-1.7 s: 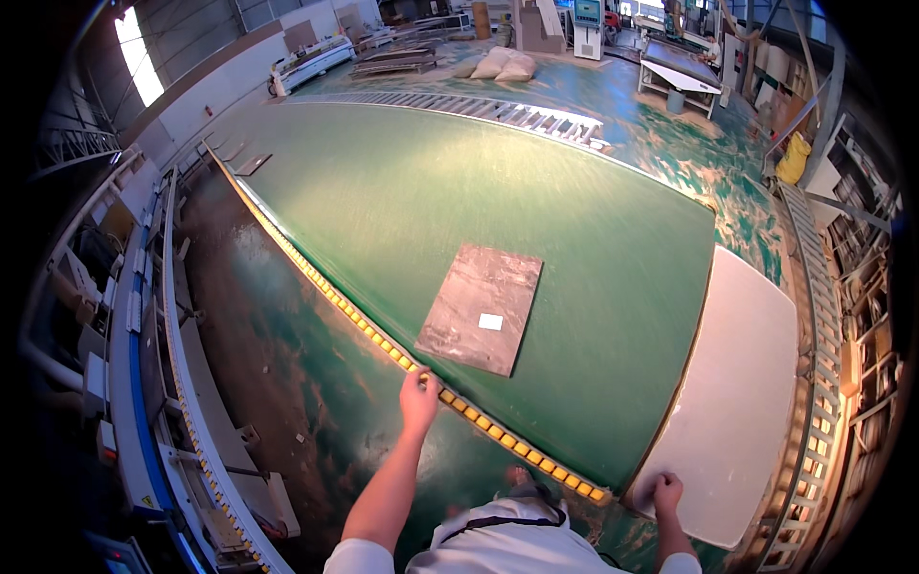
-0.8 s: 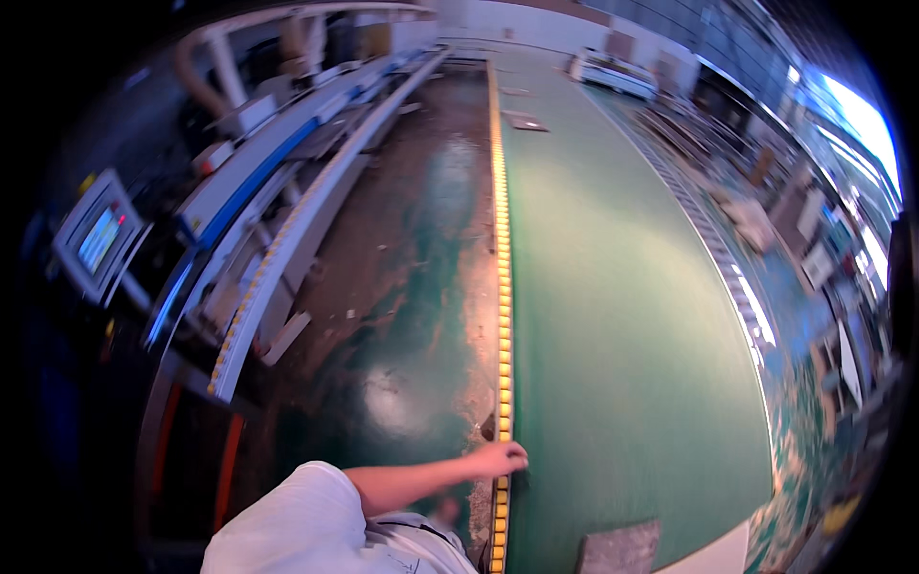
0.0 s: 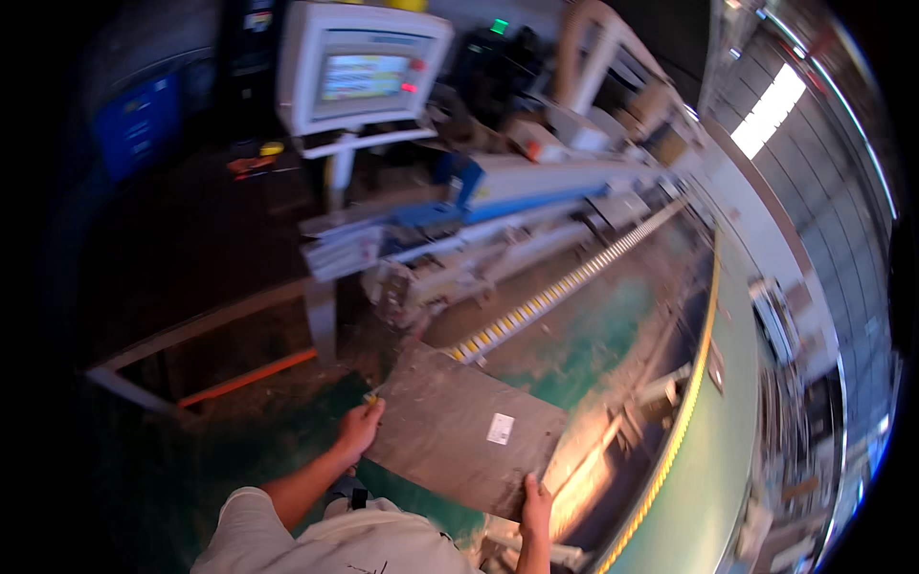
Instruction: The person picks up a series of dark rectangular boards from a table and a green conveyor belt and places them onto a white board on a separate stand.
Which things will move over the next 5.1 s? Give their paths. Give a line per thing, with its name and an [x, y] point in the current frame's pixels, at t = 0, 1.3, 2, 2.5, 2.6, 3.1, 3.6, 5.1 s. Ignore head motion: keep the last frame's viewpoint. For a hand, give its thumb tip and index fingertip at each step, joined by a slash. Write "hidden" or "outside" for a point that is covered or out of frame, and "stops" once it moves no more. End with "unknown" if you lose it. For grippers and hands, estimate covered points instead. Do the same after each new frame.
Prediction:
small dark marbled board with white label: [462, 430] [369, 273] [377, 266] [419, 264] [420, 262] [461, 255] [591, 203] [591, 203]
small dark marbled board with white label: [715, 370] [715, 370] [715, 370] [715, 370] [715, 370] [715, 370] [715, 370] outside
left hand: [380, 404]/[380, 420] [310, 288]/[310, 303] [309, 289]/[303, 312] [362, 272]/[356, 282] [366, 271]/[362, 280] [409, 251]/[405, 268] [484, 364]/[484, 368] [587, 570]/[576, 551]
right hand: [530, 478]/[523, 481] [440, 274]/[436, 287] [441, 268]/[438, 285] [483, 255]/[476, 270] [485, 252]/[479, 267] [541, 339]/[536, 340] outside outside

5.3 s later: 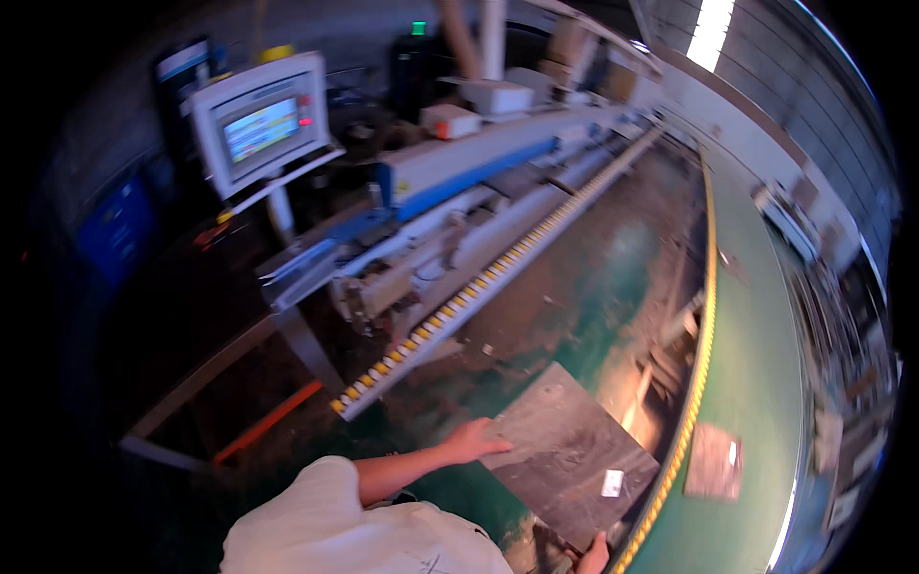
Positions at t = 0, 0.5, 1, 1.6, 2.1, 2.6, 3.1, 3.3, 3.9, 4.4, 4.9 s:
small dark marbled board with white label: [569, 453] [297, 295] [323, 248] [381, 226] [401, 229] hidden hidden hidden hidden hidden hidden
small dark marbled board with white label: [714, 462] [714, 462] [714, 462] [714, 462] [714, 462] [714, 462] hidden hidden hidden [473, 454] [298, 303]
left hand: [509, 446]/[487, 421] [284, 353]/[283, 362] [285, 323]/[293, 340] [324, 298]/[328, 318] [357, 259]/[365, 263] [450, 471]/[458, 459] [410, 505]/[404, 503] [464, 529]/[460, 526] [472, 541]/[469, 527] [419, 378]/[420, 391] [265, 343]/[273, 351]
right hand: [606, 535]/[600, 533] [397, 313]/[398, 324] [397, 264]/[394, 276] [431, 241]/[427, 253] [548, 375]/[544, 376] outside outside outside unknown

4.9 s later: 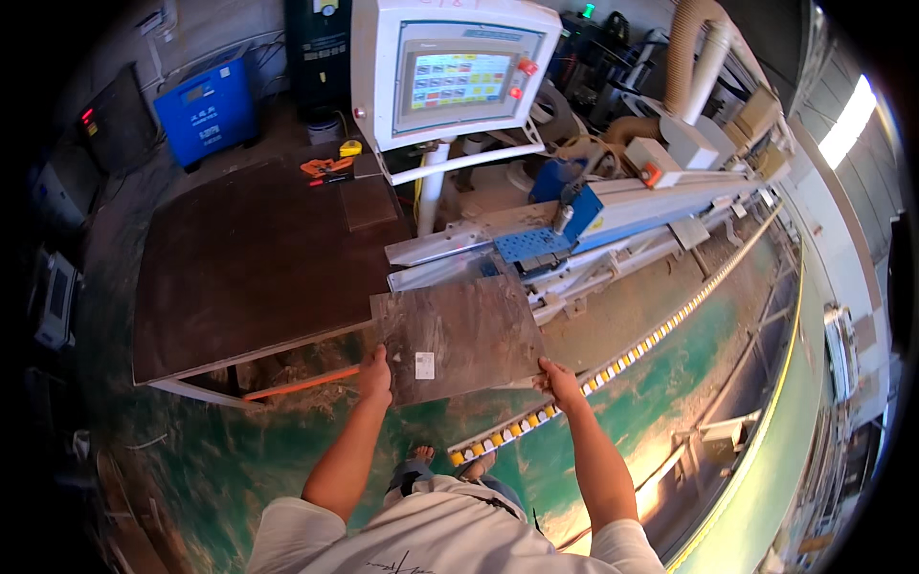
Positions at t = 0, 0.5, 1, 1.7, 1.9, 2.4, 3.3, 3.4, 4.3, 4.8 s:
small dark marbled board with white label: [457, 339] [494, 293] [561, 279] [598, 265] [652, 314] hidden hidden hidden hidden hidden
small dark marbled board with white label: [718, 501] [718, 501] [718, 501] [718, 501] [718, 501] hidden hidden hidden [448, 338] [500, 290]
left hand: [380, 344]/[384, 350] [409, 319]/[401, 330] [462, 297]/[458, 309] [532, 264]/[536, 272] [586, 412]/[573, 422] [450, 521]/[449, 511] outside outside/[541, 559] [375, 353]/[382, 359] [411, 322]/[405, 335]
right hand: [544, 359]/[538, 368] [559, 307]/[548, 317] [596, 287]/[585, 295] [564, 573]/[561, 571] outside outside outside outside [539, 359]/[533, 367] [558, 306]/[546, 319]

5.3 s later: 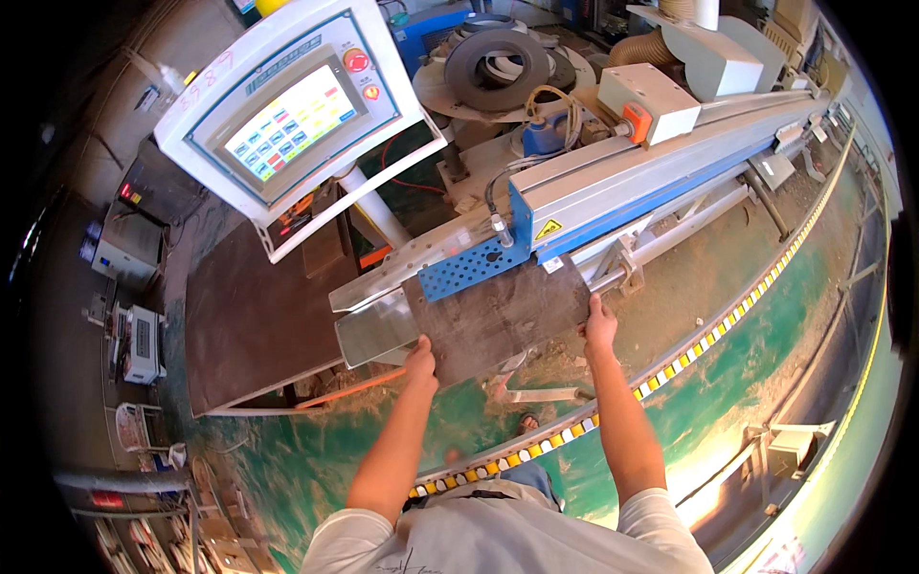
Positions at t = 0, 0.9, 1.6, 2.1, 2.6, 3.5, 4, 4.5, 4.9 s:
small dark marbled board with white label: [498, 316] [590, 320] hidden hidden hidden hidden hidden hidden hidden
long dark marbled board with white label: [783, 557] [783, 557] [783, 557] outside outside outside [301, 542] [330, 440] [366, 391]
left hand: [424, 332]/[430, 339] [540, 419]/[542, 426] [483, 529]/[491, 514] outside outside outside outside [273, 508]/[277, 496] [288, 470]/[298, 457]
right hand: [595, 294]/[586, 302] outside outside outside outside outside [385, 439]/[408, 429] [477, 389]/[499, 391] [529, 378]/[546, 377]

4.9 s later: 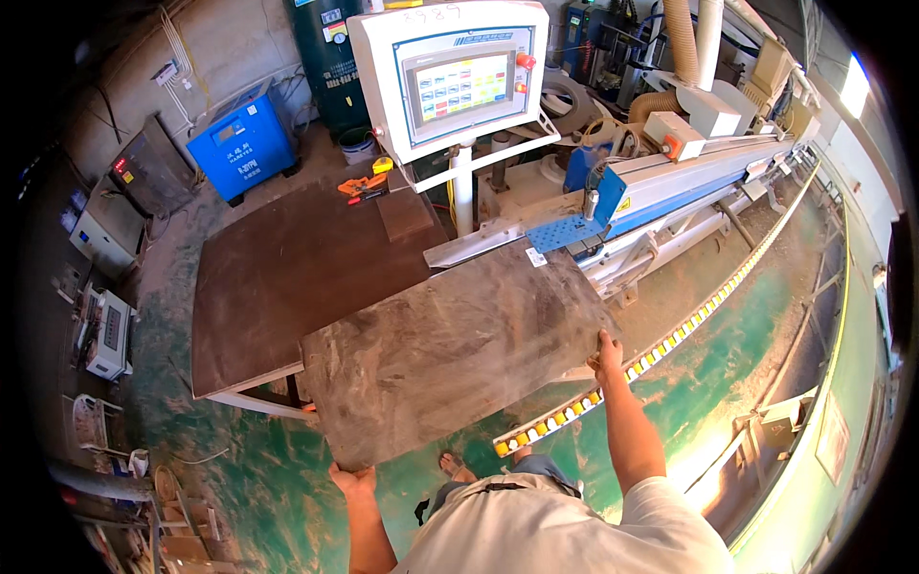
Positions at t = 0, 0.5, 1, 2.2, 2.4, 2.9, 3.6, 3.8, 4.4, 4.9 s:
long dark marbled board with white label: [457, 349] [483, 327] [530, 312] [597, 284] [758, 196] stops
long dark marbled board with white label: [833, 438] [833, 438] [833, 438] [833, 438] [833, 438] [833, 438] outside outside outside outside
left hand: [332, 460]/[343, 445] [326, 445]/[338, 438] [373, 427]/[389, 421] [385, 429]/[382, 433] [445, 402]/[443, 407] [488, 498]/[483, 491] outside outside outside outside
right hand: [601, 329]/[607, 334] [604, 321]/[613, 329] [640, 297]/[644, 301] [566, 360]/[577, 366] [562, 471]/[558, 464] outside outside outside outside [392, 555]/[403, 534]

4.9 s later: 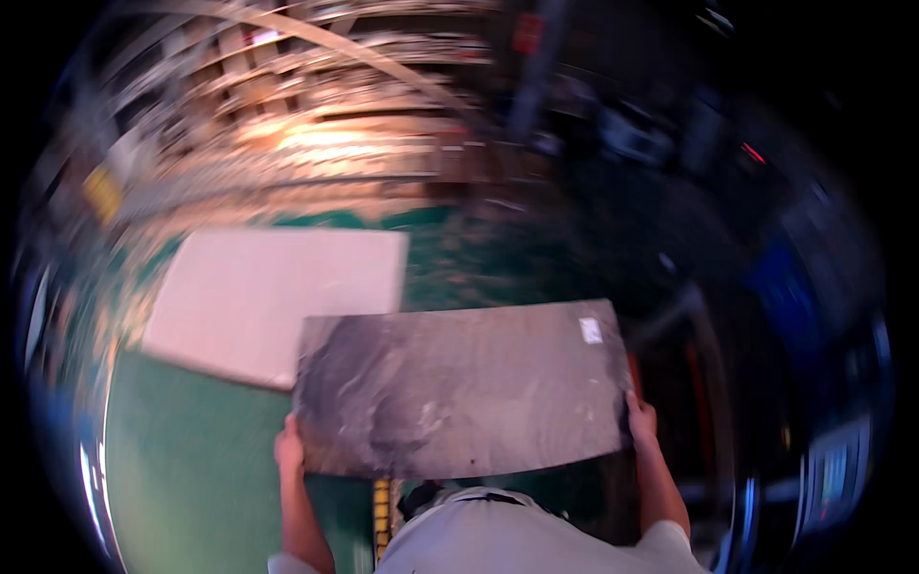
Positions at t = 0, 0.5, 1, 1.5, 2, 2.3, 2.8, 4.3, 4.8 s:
long dark marbled board with white label: [462, 390] [645, 449] [681, 461] [690, 466] [699, 476] [696, 501] [693, 521] outside outside
left hand: [289, 413]/[297, 429] [518, 353]/[511, 371] [633, 343]/[617, 352] [676, 362]/[656, 363] [676, 367]/[655, 366] [681, 392]/[660, 390] [691, 435]/[670, 436] [606, 446]/[604, 442] [482, 492]/[477, 508]
right hand: [628, 394]/[626, 406] [701, 526]/[685, 536] [680, 551]/[667, 559] [672, 565]/[659, 572] [674, 569]/outside outside outside [445, 405]/[434, 406] [425, 315]/[426, 316]

